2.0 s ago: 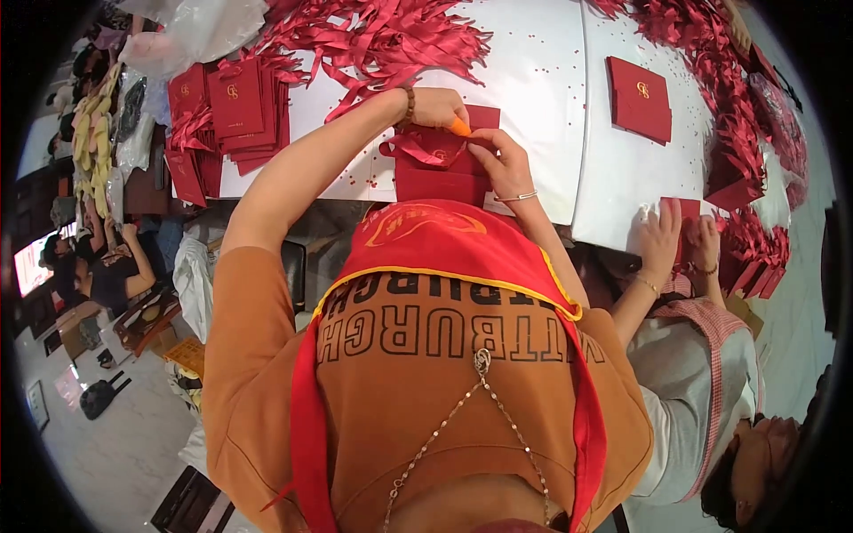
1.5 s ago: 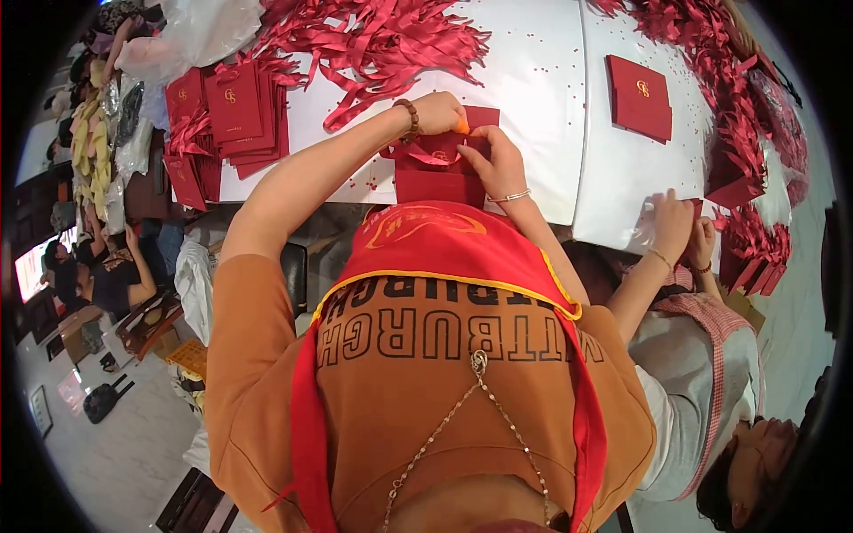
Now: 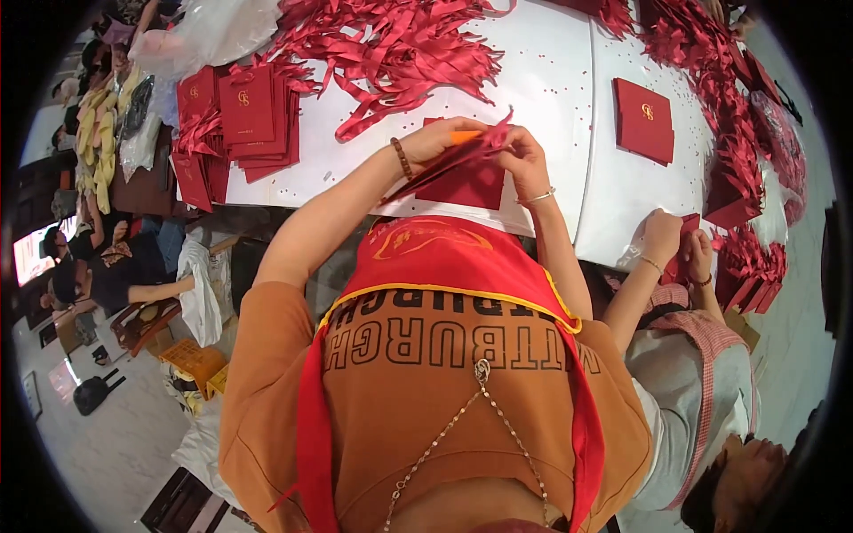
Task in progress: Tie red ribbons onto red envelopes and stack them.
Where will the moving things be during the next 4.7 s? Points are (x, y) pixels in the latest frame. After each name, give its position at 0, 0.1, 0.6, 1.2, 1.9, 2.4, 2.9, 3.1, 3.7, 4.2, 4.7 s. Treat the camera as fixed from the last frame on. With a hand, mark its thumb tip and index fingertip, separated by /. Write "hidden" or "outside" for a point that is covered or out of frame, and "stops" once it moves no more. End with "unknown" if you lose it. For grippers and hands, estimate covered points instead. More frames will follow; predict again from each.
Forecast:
red paper gift bag with gold logo: (445, 163) (471, 166) (452, 163) (445, 178) (447, 181) (445, 182) (436, 185) (435, 185) (441, 181) (444, 182) (450, 183)
red satin ribbon: (490, 137) (489, 107) (471, 89) (446, 87) (441, 88) hidden hidden hidden hidden hidden hidden
red satin ribbon: (363, 121) (363, 121) (354, 122) (354, 140) (354, 145) (359, 144) (379, 170) (398, 163) (407, 148) (385, 138) (433, 131)
left hand: (471, 126)/(481, 127) (454, 122)/(456, 120) (423, 101)/(417, 94) (424, 138)/(424, 133) (426, 145)/(425, 141) (433, 141)/(424, 137) (427, 148)/(422, 149) (436, 117)/(430, 123) (390, 123)/(366, 106) (351, 97)/(342, 96) (435, 132)/(440, 129)
right hand: (496, 155)/(502, 141) (518, 135)/(517, 125) (471, 146)/(476, 138) (443, 143)/(447, 130) (441, 148)/(436, 133) (444, 152)/(445, 140) (434, 160)/(437, 154) (436, 161)/(435, 155) (439, 152)/(446, 139) (447, 159)/(450, 137) (464, 163)/(466, 138)

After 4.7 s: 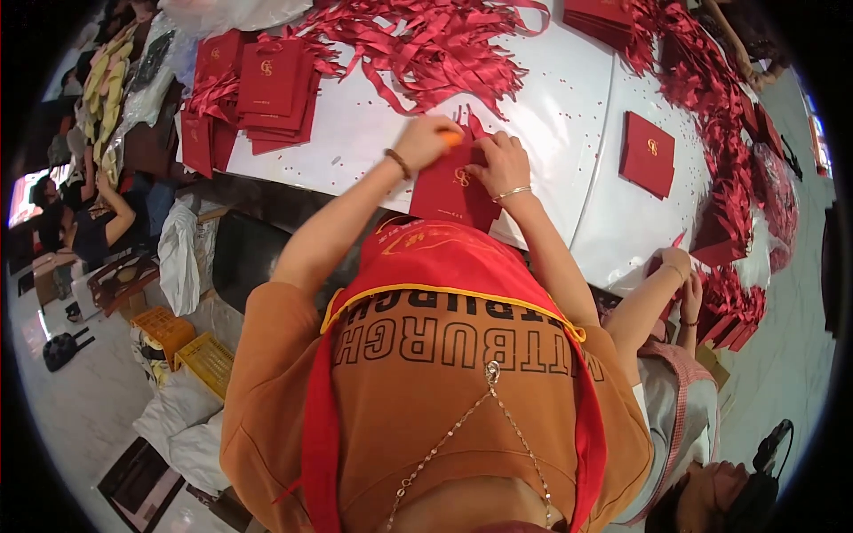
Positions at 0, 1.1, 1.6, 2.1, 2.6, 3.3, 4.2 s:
red paper gift bag with gold logo: (457, 187) (474, 194) (474, 195) (474, 194) (473, 194) (467, 195) (467, 191)
red satin ribbon: (453, 133) (436, 168) (427, 177) (431, 178) (433, 176) (437, 195) (456, 196)
left hand: (453, 135)/(457, 134) (492, 172)/(492, 166) (491, 170)/(490, 167) (492, 169)/(493, 158) (492, 169)/(494, 159) (497, 163)/(485, 163) (476, 109)/(468, 113)
right hand: (474, 169)/(480, 147) (503, 178)/(508, 164) (499, 178)/(509, 166) (501, 175)/(505, 163) (504, 177)/(508, 166) (502, 177)/(504, 168) (501, 181)/(503, 174)

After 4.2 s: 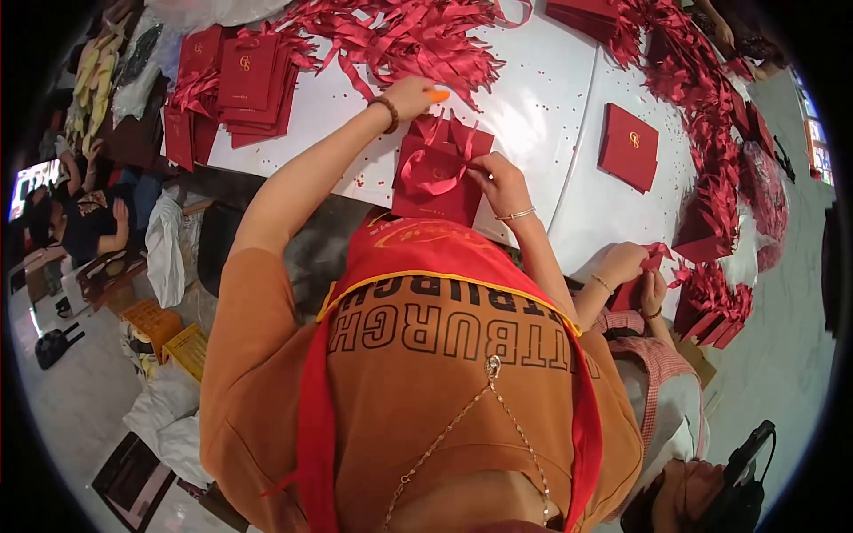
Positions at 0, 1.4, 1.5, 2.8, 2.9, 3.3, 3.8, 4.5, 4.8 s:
red paper gift bag with gold logo: (439, 183) (440, 162) (439, 167) (317, 147) stops
red paper gift bag with gold logo: (469, 143) hidden hidden (449, 171) (449, 172) (445, 172) (442, 186) stops
red satin ribbon: (429, 187) (460, 130) (462, 135) (331, 112) stops
red satin ribbon: hidden hidden hidden (421, 116) (418, 135) (367, 109) (372, 107) (370, 123) (369, 123)
left hand: (451, 100)/(444, 105) (428, 126)/(435, 117) (430, 129)/(437, 121) (407, 140)/(411, 136) (401, 155)/(403, 148) (420, 139)/(417, 128) (410, 141)/(409, 136) (420, 152)/(419, 142) (416, 155)/(414, 143)
right hand: (474, 173)/(476, 165) (474, 155)/(487, 138) (475, 153)/(488, 138) (451, 182)/(457, 138) (452, 182)/(457, 137) (452, 179)/(455, 135) (447, 169)/(445, 134) (437, 157)/(437, 144) (437, 156)/(437, 143)

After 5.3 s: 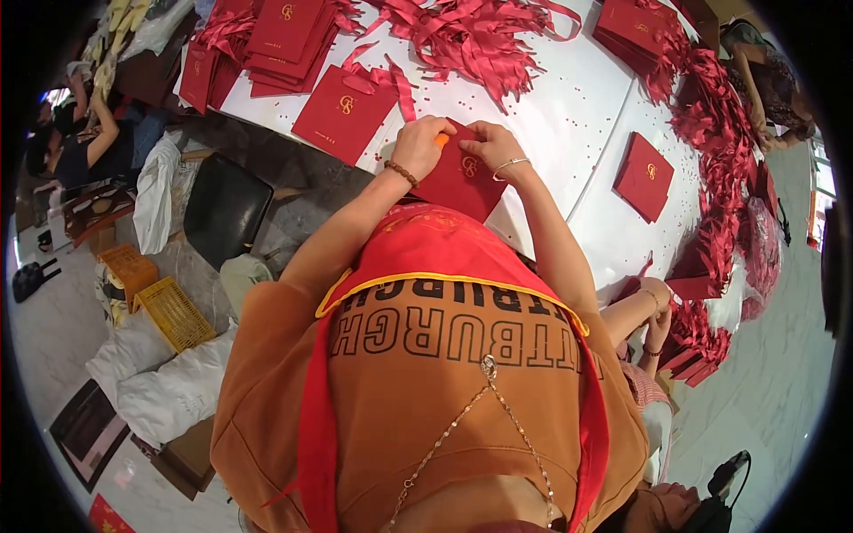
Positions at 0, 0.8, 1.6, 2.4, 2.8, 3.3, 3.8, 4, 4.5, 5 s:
red satin ribbon: (404, 99) (410, 97) (419, 105) (422, 152) (423, 141) (417, 130) (454, 134) (464, 135) (465, 132) (429, 147)
left hand: (446, 134)/(450, 128) (451, 135)/(452, 131) (460, 140)/(466, 126) (452, 139)/(444, 139) (476, 114)/(467, 116) (415, 69)/(399, 64) (463, 110)/(473, 102) (468, 124)/(475, 121) (472, 114)/(476, 107) (491, 157)/(493, 153)
right hand: (461, 144)/(463, 136) (461, 142)/(462, 130) (466, 146)/(463, 129) (455, 157)/(463, 147) (459, 154)/(465, 147) (475, 147)/(480, 136) (466, 147)/(472, 133) (470, 153)/(477, 139) (502, 166)/(511, 159) (501, 168)/(508, 162)

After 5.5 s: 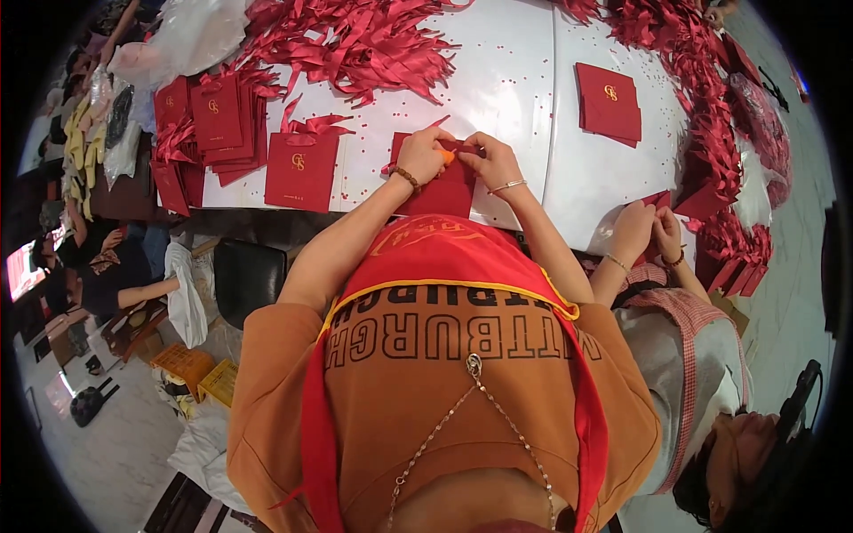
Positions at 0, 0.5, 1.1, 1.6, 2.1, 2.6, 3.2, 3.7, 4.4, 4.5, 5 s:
red paper gift bag with gold logo: (435, 183) (434, 183) (427, 185) (428, 180) (413, 176) (439, 155) (449, 170) (448, 170) (447, 176) stops
red satin ribbon: (393, 168) (393, 170) (395, 188) (410, 179) (415, 157) (456, 105) (454, 117) (442, 111) stops
red satin ribbon: hidden hidden hidden hidden hidden hidden (365, 81) (381, 110) (371, 115) stops
left hand: (447, 155)/(451, 142) (450, 150)/(453, 142) (447, 148)/(442, 150) (445, 119)/(441, 119) (404, 58)/(417, 62) (417, 127)/(416, 117) (366, 98)/(362, 87) (401, 155)/(415, 141) (419, 147)/(422, 140) (420, 150)/(426, 142) (427, 145)/(422, 138)
right hand: (463, 154)/(466, 149) (463, 157)/(462, 146) (461, 166)/(455, 152) (461, 164)/(459, 153) (457, 173)/(455, 163) (494, 123)/(496, 116) (444, 152)/(442, 143) (454, 143)/(450, 128) (442, 142)/(444, 135) (443, 141)/(445, 135) (442, 149)/(443, 136)

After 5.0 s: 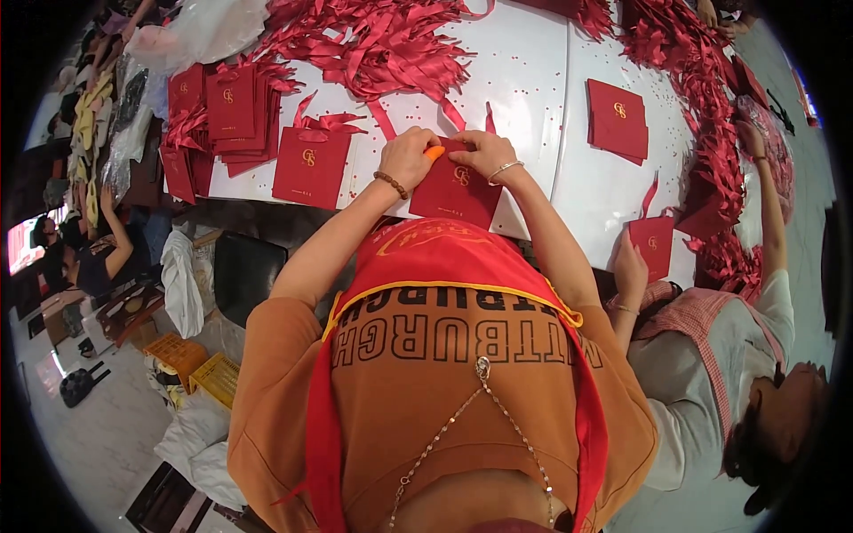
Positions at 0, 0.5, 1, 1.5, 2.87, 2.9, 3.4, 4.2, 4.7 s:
red satin ribbon: (454, 116) (458, 116) (460, 114) (457, 116) (459, 118) (458, 119) (489, 129) (509, 132) (522, 131)
red satin ribbon: (381, 119) (382, 127) (379, 124) (380, 130) (380, 124) (377, 122) (406, 170) (405, 148) (388, 130)
left hand: (438, 150)/(434, 143) (441, 163)/(445, 150) (428, 162)/(429, 148) (443, 153)/(441, 147) (455, 151)/(450, 139) (454, 151)/(447, 141) (437, 157)/(433, 158) (443, 150)/(440, 122) (333, 135)/(339, 118)
right hand: (453, 155)/(455, 143) (456, 154)/(461, 141) (458, 153)/(461, 142) (455, 154)/(459, 142) (461, 161)/(457, 142) (460, 162)/(457, 143) (448, 169)/(448, 158) (466, 156)/(464, 135) (475, 152)/(472, 135)

